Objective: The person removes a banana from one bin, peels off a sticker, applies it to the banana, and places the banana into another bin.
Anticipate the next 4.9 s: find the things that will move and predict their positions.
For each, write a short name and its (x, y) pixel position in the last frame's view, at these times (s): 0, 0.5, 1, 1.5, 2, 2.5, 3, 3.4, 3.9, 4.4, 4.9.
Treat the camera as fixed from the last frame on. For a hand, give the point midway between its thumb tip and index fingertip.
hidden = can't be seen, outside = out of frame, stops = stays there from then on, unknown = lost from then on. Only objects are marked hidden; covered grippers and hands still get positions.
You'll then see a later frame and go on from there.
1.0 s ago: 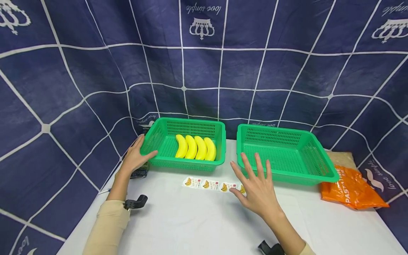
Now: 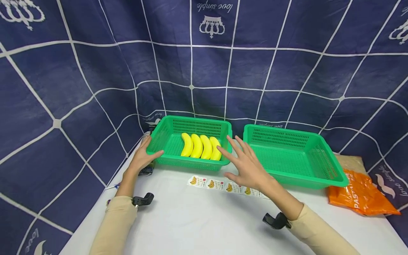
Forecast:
right hand: (218, 163) (203, 145) (193, 137) (190, 130) (189, 128) (187, 134) (186, 142) (183, 144) (181, 146) (182, 145) (185, 141)

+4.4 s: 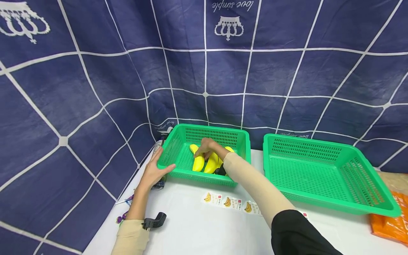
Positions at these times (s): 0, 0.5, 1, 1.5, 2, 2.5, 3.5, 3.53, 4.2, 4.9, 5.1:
yellow banana: (199, 158) (201, 156) (206, 153) (216, 152) (234, 158) (243, 176) (267, 232) (267, 234) outside stops
right hand: (196, 155) (198, 151) (204, 146) (214, 147) (231, 153) (241, 172) (262, 222) (262, 224) (264, 251) stops

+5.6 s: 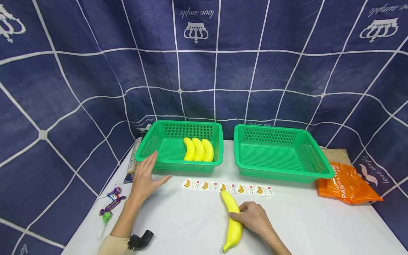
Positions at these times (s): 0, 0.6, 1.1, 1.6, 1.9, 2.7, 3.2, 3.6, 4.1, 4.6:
left hand: (160, 166) (184, 188) stops
right hand: (232, 218) (232, 218) (232, 218) (232, 218) (234, 215) (212, 193) (194, 190) (186, 187) stops

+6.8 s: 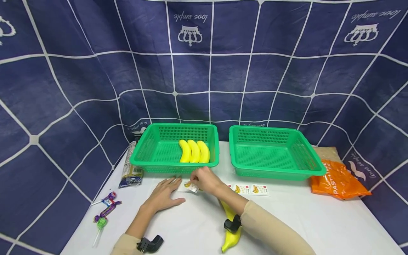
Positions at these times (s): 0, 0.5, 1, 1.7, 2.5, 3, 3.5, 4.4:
white sticker with banana picture: (192, 186) (199, 185) (202, 184) (204, 185) (215, 193) (225, 204) (231, 210) (231, 208)
left hand: (180, 191) (180, 191) (185, 190) (223, 210) (227, 215) stops
right hand: (188, 183) (196, 181) (199, 181) (201, 182) (214, 190) (226, 201) (232, 207) (233, 206)

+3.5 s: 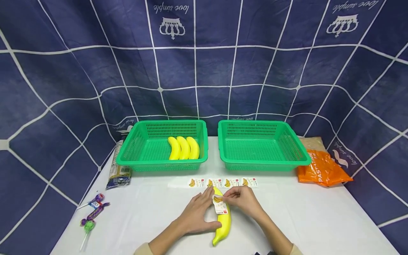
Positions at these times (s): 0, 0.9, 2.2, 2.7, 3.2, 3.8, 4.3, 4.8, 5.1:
left hand: (216, 210) (216, 208) (216, 207) (215, 197) (215, 197) (218, 200) stops

